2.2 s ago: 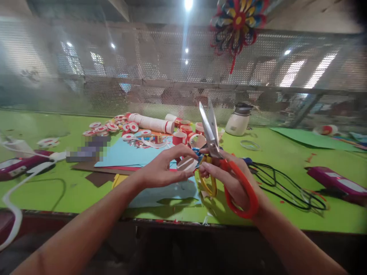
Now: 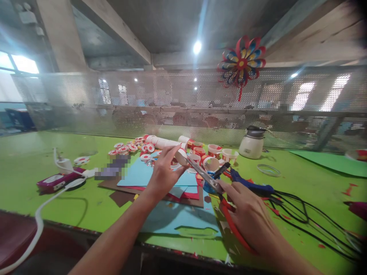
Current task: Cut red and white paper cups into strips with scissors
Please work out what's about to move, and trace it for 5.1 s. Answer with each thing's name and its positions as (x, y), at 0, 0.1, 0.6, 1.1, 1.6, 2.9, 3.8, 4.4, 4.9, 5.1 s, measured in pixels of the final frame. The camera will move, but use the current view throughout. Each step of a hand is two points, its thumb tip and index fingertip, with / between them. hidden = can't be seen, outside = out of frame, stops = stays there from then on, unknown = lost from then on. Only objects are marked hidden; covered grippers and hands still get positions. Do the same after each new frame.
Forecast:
scissors with red and yellow handles: (220, 195) (220, 195) (218, 196) (219, 195) (221, 197) (222, 198) (223, 200) (224, 202) (235, 194) (231, 193)
right hand: (226, 200)/(215, 185) (226, 200)/(215, 185) (225, 205)/(213, 189) (226, 204)/(213, 188) (228, 204)/(214, 186) (228, 203)/(214, 188) (227, 211)/(208, 198) (223, 206)/(211, 200) (231, 196)/(224, 203) (223, 199)/(214, 195)

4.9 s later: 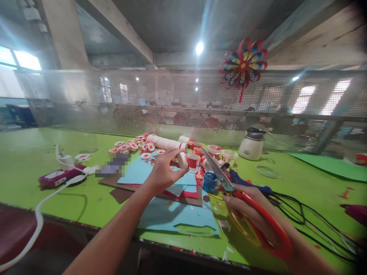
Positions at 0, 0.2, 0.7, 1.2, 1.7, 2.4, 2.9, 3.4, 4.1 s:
scissors with red and yellow handles: (234, 193) (230, 193) (228, 196) (227, 195) (226, 192) (222, 194) (228, 171) (219, 165) (217, 174)
red and white paper cup base: (182, 160) (185, 160) (186, 159) (186, 159) (188, 164) (180, 152) (196, 166) (204, 168) (197, 171)
left hand: (187, 169)/(187, 151) (191, 170)/(188, 152) (192, 169)/(188, 152) (192, 171)/(190, 152) (188, 171)/(193, 155) (181, 159)/(178, 146) (199, 182)/(197, 154) (201, 183)/(201, 157) (192, 169)/(200, 162)
right hand: (230, 195)/(223, 202) (222, 198)/(213, 194) (217, 199)/(210, 196) (217, 198)/(211, 194) (216, 196)/(213, 193) (216, 199)/(209, 193) (216, 170)/(211, 172) (207, 168)/(206, 154) (210, 174)/(208, 160)

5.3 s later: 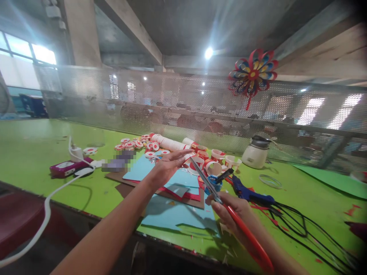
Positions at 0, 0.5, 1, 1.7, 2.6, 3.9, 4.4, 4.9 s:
scissors with red and yellow handles: (221, 202) (222, 206) (224, 203) (230, 205) (231, 204) (233, 202) (228, 204) (227, 201)
red and white paper cup base: (189, 157) (189, 160) (187, 162) (189, 164) (190, 165) (185, 161) (181, 158) (187, 162)
left hand: (186, 159)/(193, 151) (189, 162)/(195, 153) (184, 160)/(191, 153) (186, 164)/(194, 155) (186, 165)/(194, 156) (179, 157)/(186, 153) (176, 153)/(186, 153) (182, 156)/(189, 154)
right hand: (211, 203)/(208, 206) (210, 206)/(208, 207) (217, 205)/(214, 211) (228, 195)/(215, 210) (230, 193)/(217, 212) (233, 185)/(216, 205) (227, 190)/(212, 207) (225, 192)/(217, 214)

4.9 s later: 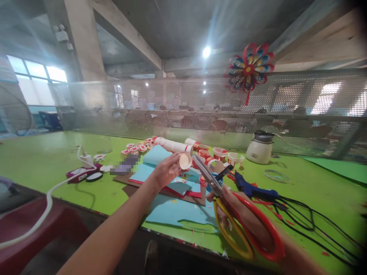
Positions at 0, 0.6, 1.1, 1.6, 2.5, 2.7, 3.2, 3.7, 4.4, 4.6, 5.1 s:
scissors with red and yellow handles: (223, 196) (222, 194) (219, 198) (220, 199) (221, 198) (221, 198) (221, 198) (222, 203) (224, 207) stops
red and white paper cup base: (185, 161) (186, 155) (188, 157) (188, 157) (189, 158) (188, 157) (185, 152) (182, 162) (180, 167) stops
left hand: (180, 155)/(187, 153) (190, 163)/(189, 148) (193, 166)/(191, 150) (193, 166)/(191, 151) (194, 167)/(191, 151) (194, 166)/(192, 150) (183, 157)/(185, 149) (178, 153)/(182, 156) (178, 157)/(184, 161) stops
right hand: (221, 187)/(214, 208) (214, 195)/(209, 198) (209, 200)/(206, 195) (208, 201)/(206, 198) (209, 203)/(209, 197) (209, 202)/(209, 196) (213, 198)/(212, 207) (226, 195)/(210, 208) (224, 198)/(213, 216) (226, 197)/(212, 216) (224, 202)/(212, 215)

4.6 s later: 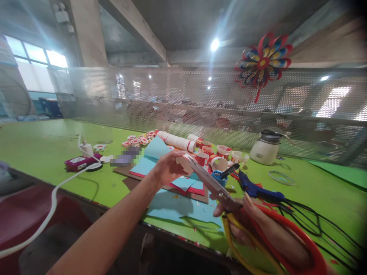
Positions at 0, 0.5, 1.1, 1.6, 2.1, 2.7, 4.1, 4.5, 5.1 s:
scissors with red and yellow handles: (235, 209) (234, 208) (234, 207) (231, 207) (236, 200) (231, 203) (225, 196) stops
red and white paper cup base: (185, 163) (185, 163) (186, 164) (186, 164) (186, 159) (188, 156) (192, 150) (191, 148) (193, 151)
left hand: (183, 152)/(190, 157) (184, 153)/(190, 158) (185, 154)/(191, 159) (185, 154)/(190, 157) (183, 151)/(193, 156) (183, 150)/(195, 149) (196, 160)/(193, 140) (196, 159)/(192, 141) (197, 163)/(196, 143)
right hand: (237, 198)/(219, 217) (234, 203)/(218, 216) (232, 202)/(220, 216) (228, 203)/(216, 217) (240, 197)/(223, 209) (239, 203)/(216, 207) (215, 203)/(219, 189) stops

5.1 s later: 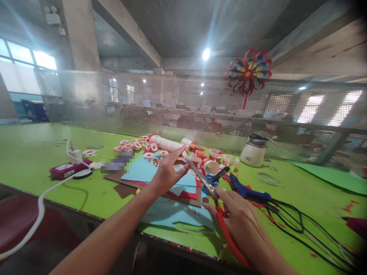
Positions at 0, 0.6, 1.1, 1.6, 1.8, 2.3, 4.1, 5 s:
scissors with red and yellow handles: (217, 199) (217, 198) (217, 198) (216, 199) (217, 199) (220, 202) (228, 214) (225, 214)
red and white paper cup base: (186, 155) (188, 159) (189, 159) (189, 159) (189, 159) (186, 157) (178, 172) (177, 172)
left hand: (189, 167)/(188, 148) (190, 169)/(190, 150) (192, 169)/(191, 150) (193, 168)/(190, 150) (193, 169)/(190, 151) (191, 165)/(187, 150) (179, 160)/(184, 171) (178, 161)/(182, 172)
right hand: (208, 205)/(211, 194) (210, 203)/(212, 191) (214, 204)/(211, 192) (218, 206)/(212, 195) (220, 206)/(212, 196) (216, 204)/(208, 195) (230, 208)/(216, 223) (224, 204)/(211, 223)

